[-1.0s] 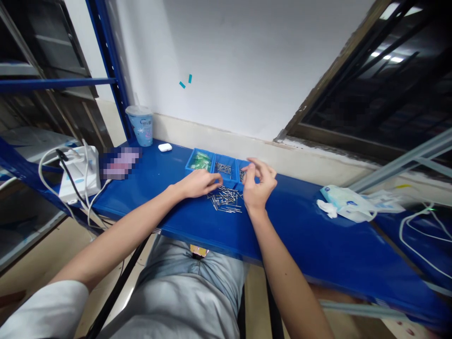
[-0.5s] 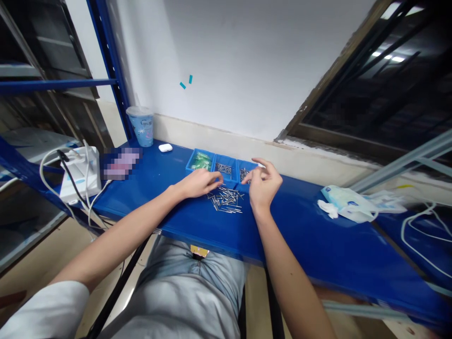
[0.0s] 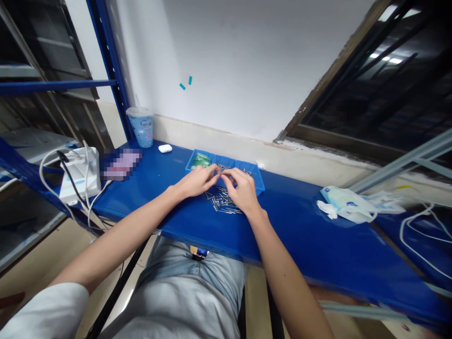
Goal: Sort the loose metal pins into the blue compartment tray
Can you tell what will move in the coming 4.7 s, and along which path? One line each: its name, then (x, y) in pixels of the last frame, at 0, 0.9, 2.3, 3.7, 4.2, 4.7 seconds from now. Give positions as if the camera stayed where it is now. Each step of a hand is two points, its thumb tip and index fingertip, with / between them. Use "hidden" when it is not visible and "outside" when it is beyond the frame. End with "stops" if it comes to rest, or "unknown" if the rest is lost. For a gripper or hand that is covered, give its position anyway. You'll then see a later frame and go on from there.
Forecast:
small metal pin: (220, 172) (222, 174) (221, 176) (219, 173) (246, 163) hidden
left hand: (219, 176)/(221, 176) (218, 176)/(220, 179) (217, 178)/(216, 183) (217, 177)/(216, 181) (210, 184)/(211, 185) (207, 188)/(213, 188)
right hand: (223, 176)/(219, 176) (227, 174)/(223, 176) (225, 174)/(222, 178) (222, 173)/(219, 176) (246, 162)/(245, 166) (232, 166)/(231, 169)

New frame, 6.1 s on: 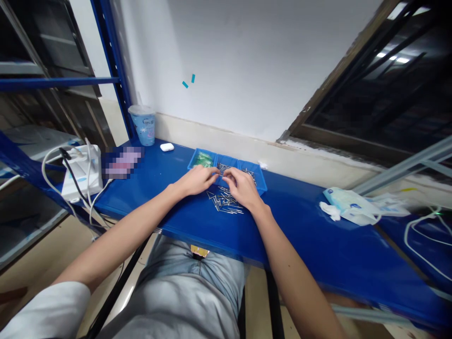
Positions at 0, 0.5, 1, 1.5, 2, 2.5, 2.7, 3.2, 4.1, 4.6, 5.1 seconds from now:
left hand: (217, 176)/(221, 175) (217, 175)/(218, 179) (218, 177)/(218, 181) (218, 177)/(218, 181) (218, 177)/(218, 181) (218, 177)/(218, 182) (218, 177)/(218, 182) (219, 176)/(219, 180) (211, 193)/(212, 194) (220, 182)/(219, 182) (220, 179)/(219, 178)

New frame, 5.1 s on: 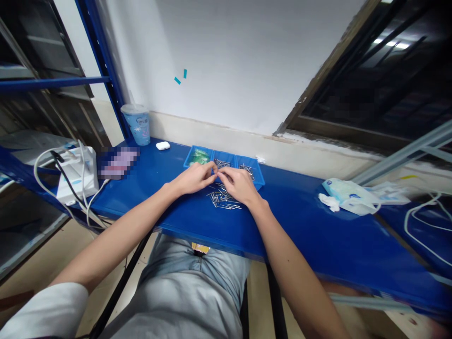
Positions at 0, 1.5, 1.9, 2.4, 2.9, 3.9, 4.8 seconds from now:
small metal pin: (218, 171) (217, 174) (217, 173) (216, 174) (217, 174) (230, 164) hidden
left hand: (217, 176)/(216, 175) (215, 174)/(213, 182) (215, 174)/(213, 181) (215, 174)/(214, 181) (215, 174)/(214, 180) (215, 173)/(216, 175) (213, 181)/(213, 183)
right hand: (218, 174)/(215, 175) (219, 175)/(217, 173) (219, 174)/(218, 177) (217, 176)/(217, 173) (219, 175)/(217, 176) (231, 164)/(227, 166) (216, 177)/(216, 180)

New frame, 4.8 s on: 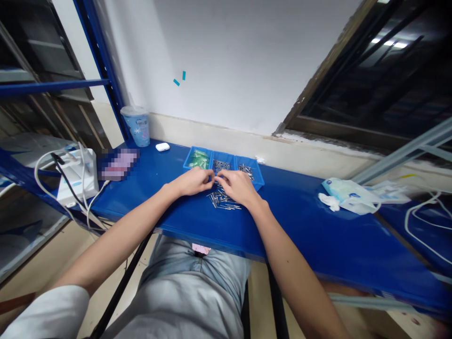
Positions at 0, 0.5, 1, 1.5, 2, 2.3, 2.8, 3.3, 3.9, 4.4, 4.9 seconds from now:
small metal pin: (214, 177) (217, 172) (217, 174) (217, 174) (217, 174) (217, 175) (216, 174) (217, 174) (217, 174) (217, 174) (220, 170)
right hand: (216, 177)/(216, 181) (220, 174)/(217, 175) (220, 173)/(220, 179) (220, 174)/(219, 176) (219, 175)/(217, 174) (219, 175)/(217, 175) (219, 175)/(217, 177) (220, 174)/(217, 176) (219, 176)/(217, 176) (218, 176)/(216, 178) (224, 170)/(219, 169)

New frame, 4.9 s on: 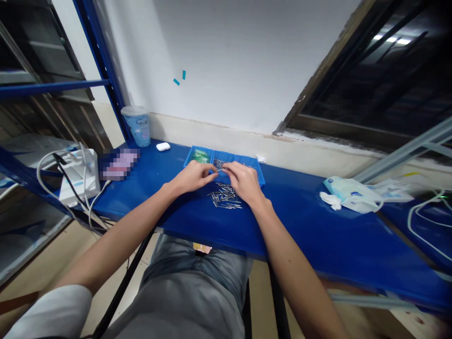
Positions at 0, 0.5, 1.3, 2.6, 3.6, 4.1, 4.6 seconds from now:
left hand: (216, 176)/(216, 177) (208, 193)/(209, 194) (209, 187)/(209, 189) (214, 175)/(212, 181) stops
right hand: (224, 169)/(219, 169) (230, 163)/(230, 165) (216, 179)/(216, 179) stops

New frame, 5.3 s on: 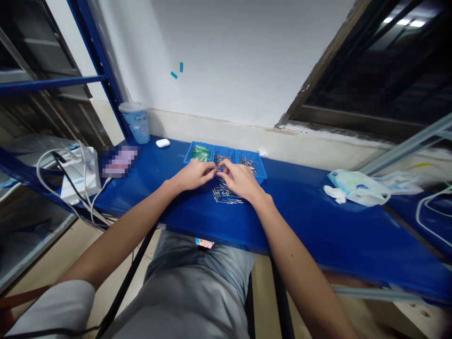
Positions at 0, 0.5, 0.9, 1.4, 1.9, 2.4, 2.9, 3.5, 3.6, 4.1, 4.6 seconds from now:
small metal pin: (218, 169) (218, 168) (246, 152) (257, 149) hidden hidden hidden hidden hidden hidden hidden
left hand: (216, 172)/(214, 176) (217, 170)/(217, 174) (214, 174)/(214, 176) (214, 182)/(218, 179) (213, 180)/(214, 181) (214, 178)/(214, 179) (213, 166)/(213, 166) (215, 174)/(216, 175) (215, 174)/(216, 175) (216, 170)/(216, 170) (217, 169)/(219, 172)
right hand: (219, 172)/(218, 171) (221, 169)/(219, 172) (246, 153)/(242, 153) (261, 151)/(257, 150) (237, 155)/(235, 153) (225, 166)/(220, 166) (222, 168)/(221, 171) (218, 169)/(221, 177) (219, 168)/(220, 175) (219, 170)/(219, 172) (222, 167)/(222, 174)

